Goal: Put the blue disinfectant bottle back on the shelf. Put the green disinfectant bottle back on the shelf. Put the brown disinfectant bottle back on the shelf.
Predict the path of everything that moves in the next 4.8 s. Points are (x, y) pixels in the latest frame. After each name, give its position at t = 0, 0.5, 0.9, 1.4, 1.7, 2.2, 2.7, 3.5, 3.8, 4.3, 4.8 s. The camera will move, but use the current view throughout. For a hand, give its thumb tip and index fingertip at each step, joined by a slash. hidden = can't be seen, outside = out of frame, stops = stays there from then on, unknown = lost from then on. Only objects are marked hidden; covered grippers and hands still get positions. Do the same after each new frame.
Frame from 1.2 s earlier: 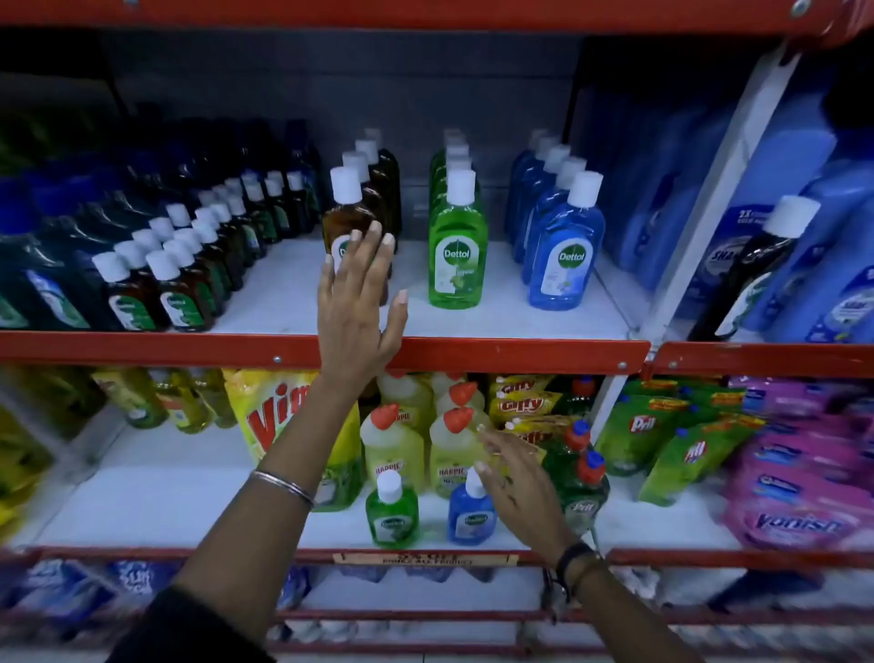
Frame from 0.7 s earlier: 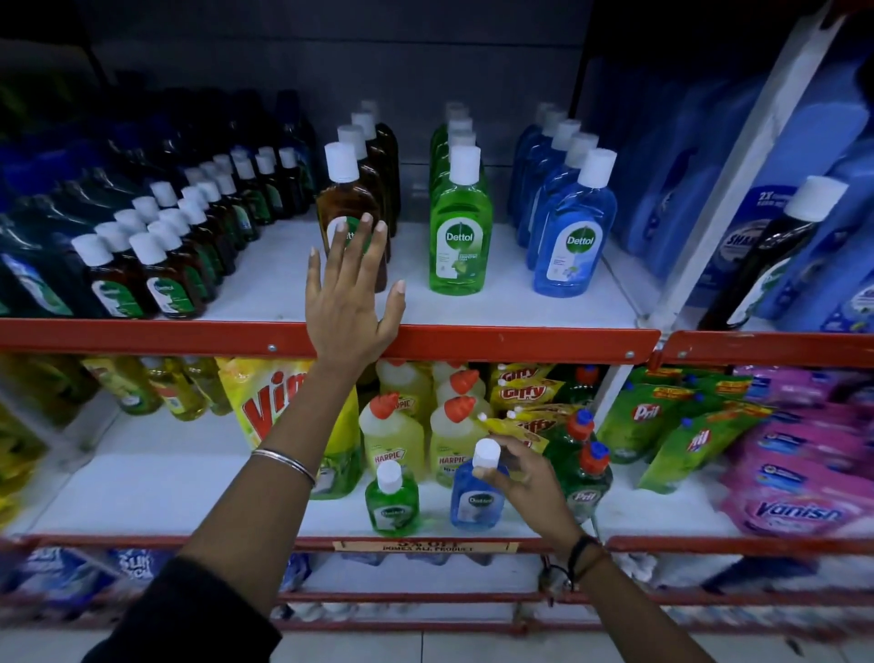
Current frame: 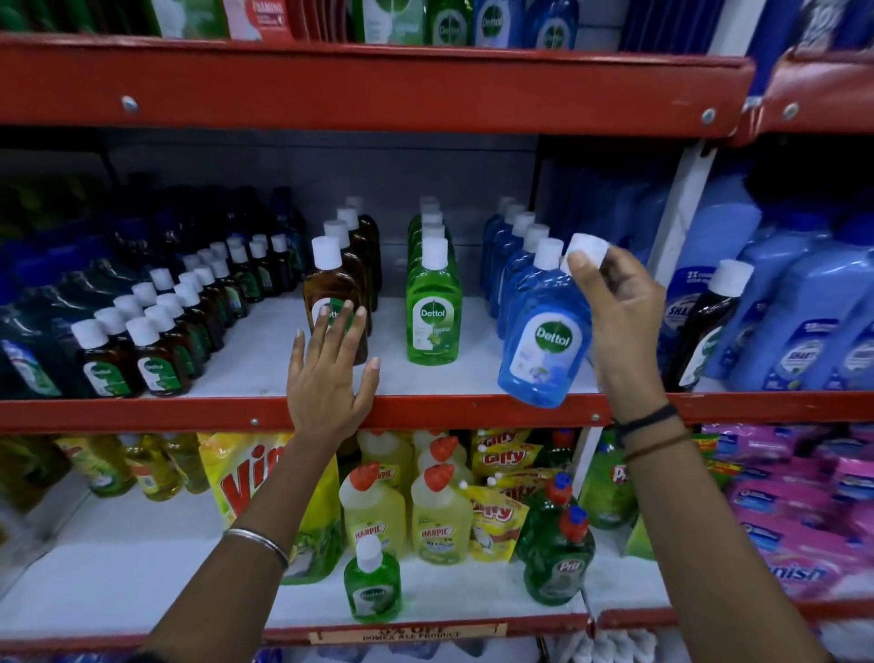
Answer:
green Dettol bottle: (371, 582) (371, 582) (371, 582) (371, 582) (378, 574) (422, 426) (438, 318) (436, 324) stops
brown Dettol bottle: (706, 332) (706, 332) (706, 332) (706, 332) (706, 332) (706, 332) (706, 332) (706, 332) (706, 332) (696, 336) (564, 320)
left hand: (372, 354)/(359, 307) (373, 355)/(357, 309) (362, 364)/(347, 315) (350, 366)/(340, 323) (351, 367)/(342, 323) (351, 368)/(340, 322) (348, 370)/(340, 323) (349, 370)/(339, 328) (348, 369)/(336, 330) (348, 372)/(333, 329) (273, 368)/(256, 323)
right hand: (576, 254)/(573, 246) (544, 275)/(548, 263) (546, 317)/(574, 288) (356, 560)/(365, 525) (370, 564)/(375, 532) (423, 382)/(433, 351) (436, 265)/(445, 252) (607, 261)/(615, 250) (723, 272)/(750, 253) (712, 282)/(729, 264) (581, 222)/(605, 209)

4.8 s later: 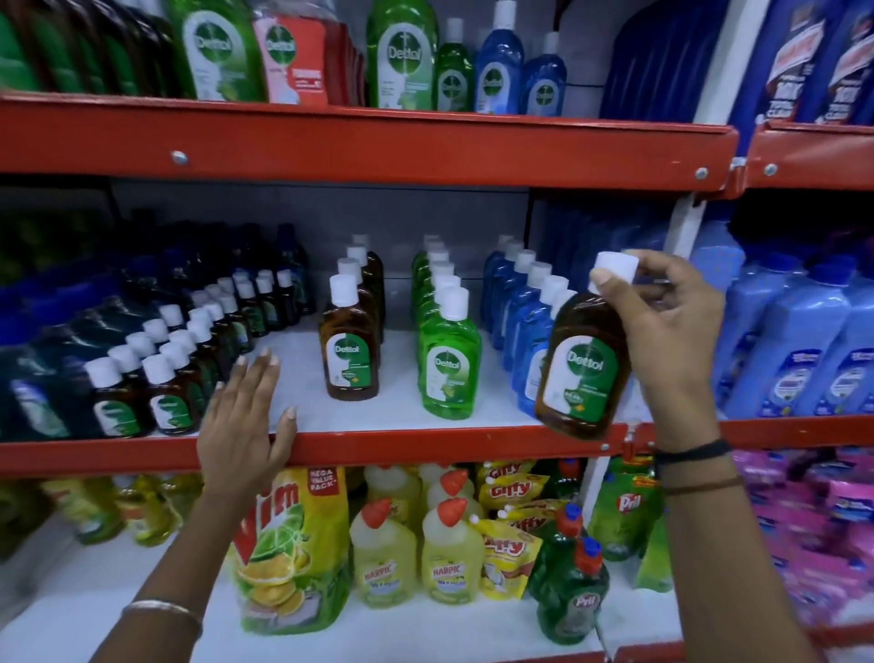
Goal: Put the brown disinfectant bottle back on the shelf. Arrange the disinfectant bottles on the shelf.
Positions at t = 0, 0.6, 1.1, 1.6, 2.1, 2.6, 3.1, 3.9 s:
blue Dettol bottle: (534, 366) (534, 366) (534, 366) (534, 366) (534, 366) (534, 366) (534, 366) (565, 364)
brown Dettol bottle: (586, 355) (342, 358) (338, 367) stops
left hand: (290, 404)/(273, 359) (288, 405)/(277, 361) (294, 393)/(284, 351) (304, 375)/(306, 342) (424, 370)/(419, 335) (412, 359)/(429, 336) (471, 375)/(476, 344) (559, 355)/(533, 336)
right hand: (599, 266)/(618, 254) (331, 298)/(349, 276) (354, 327)/(365, 310) (366, 358)/(343, 355) (491, 369)/(487, 340) (511, 359)/(483, 339) (590, 377)/(565, 349) (656, 350)/(586, 336)

